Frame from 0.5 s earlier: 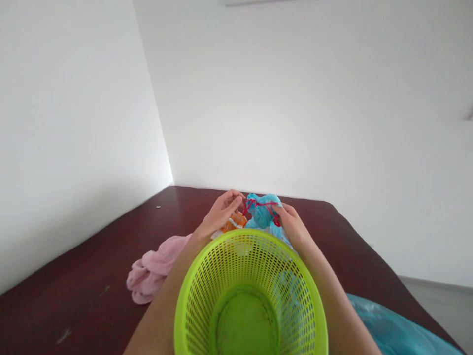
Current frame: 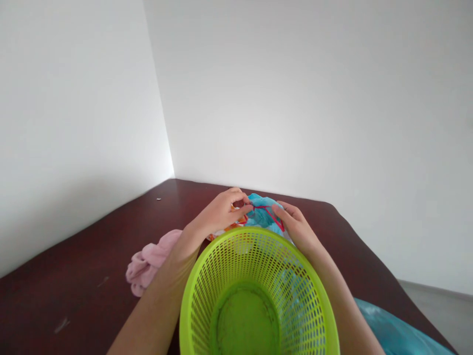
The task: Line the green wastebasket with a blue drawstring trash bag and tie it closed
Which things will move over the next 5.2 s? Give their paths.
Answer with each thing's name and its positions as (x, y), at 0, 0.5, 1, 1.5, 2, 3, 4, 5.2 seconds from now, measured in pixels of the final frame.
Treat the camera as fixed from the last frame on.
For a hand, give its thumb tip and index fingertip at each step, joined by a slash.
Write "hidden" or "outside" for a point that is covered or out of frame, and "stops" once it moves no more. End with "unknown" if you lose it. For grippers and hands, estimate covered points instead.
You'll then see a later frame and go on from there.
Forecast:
small blue trash bag with red drawstring: (265, 217) (271, 217) (273, 220) (277, 222) (268, 214) (273, 218) (277, 220) (273, 215)
left hand: (253, 207)/(250, 210) (259, 209)/(243, 215) (260, 210)/(258, 211) (264, 219)/(268, 210) (234, 194)/(251, 188) (253, 209)/(253, 196) (262, 213)/(257, 214) (253, 208)/(252, 207)
right hand: (270, 204)/(265, 212) (286, 199)/(282, 207) (284, 199)/(282, 194) (278, 208)/(278, 211) (294, 197)/(296, 213) (302, 194)/(306, 202) (304, 193)/(301, 209) (316, 193)/(317, 217)

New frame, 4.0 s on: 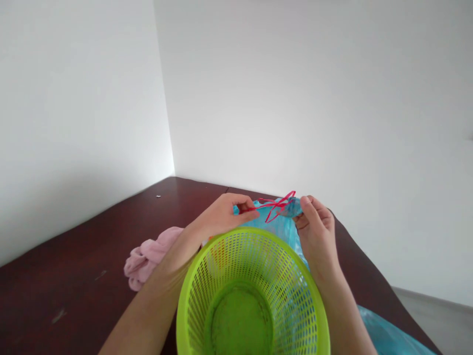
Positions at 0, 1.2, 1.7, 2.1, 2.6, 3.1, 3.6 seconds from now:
small blue trash bag with red drawstring: (275, 222) (271, 216) (268, 215) (263, 217) (269, 216) (260, 210) (270, 212)
left hand: (260, 214)/(255, 214) (252, 208)/(251, 207) (239, 188)/(237, 215) (217, 170)/(218, 189) (251, 214)/(252, 220) (244, 215)/(245, 177) (235, 208)/(234, 167)
right hand: (301, 196)/(299, 211) (313, 196)/(313, 219) (310, 195)/(305, 191) (302, 196)/(297, 197) (285, 202)/(294, 192) (272, 218)/(285, 209) (314, 199)/(310, 207)

